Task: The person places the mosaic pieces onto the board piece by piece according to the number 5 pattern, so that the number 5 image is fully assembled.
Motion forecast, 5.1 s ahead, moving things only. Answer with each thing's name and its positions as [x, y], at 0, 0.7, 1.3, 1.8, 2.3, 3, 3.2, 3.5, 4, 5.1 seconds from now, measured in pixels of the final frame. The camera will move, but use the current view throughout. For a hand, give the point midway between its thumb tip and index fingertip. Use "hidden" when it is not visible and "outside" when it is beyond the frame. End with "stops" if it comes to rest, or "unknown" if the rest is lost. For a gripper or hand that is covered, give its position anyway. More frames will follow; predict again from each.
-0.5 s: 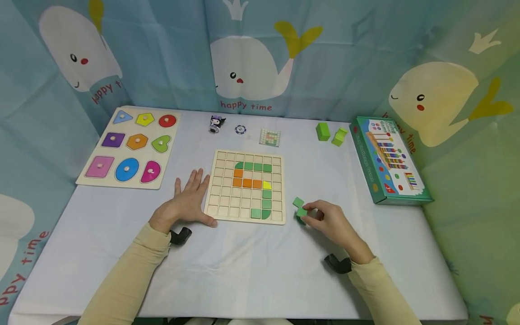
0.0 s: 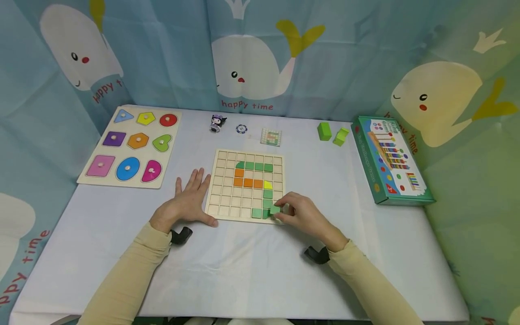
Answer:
green square mosaic tile: [275, 210] [248, 212] stops
green quarter-circle mosaic tile: [302, 219] [302, 219] [302, 219] [302, 219] [302, 219] [295, 214] [281, 215] [261, 215] [238, 212] [235, 211]
right hand: [285, 213] [258, 215] [259, 210] [306, 206] [315, 221] [307, 217] [293, 218] [273, 217] [249, 215] [263, 204]

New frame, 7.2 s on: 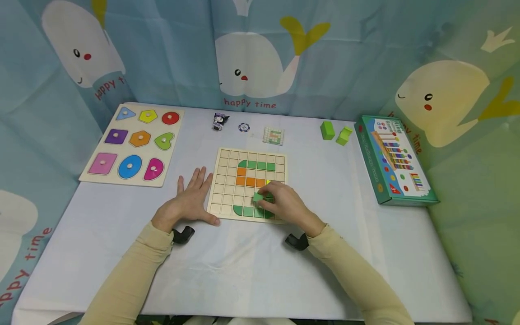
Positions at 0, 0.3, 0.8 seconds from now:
green square mosaic tile: [258, 198] [243, 200] hidden
right hand: [268, 199] [254, 202] unknown

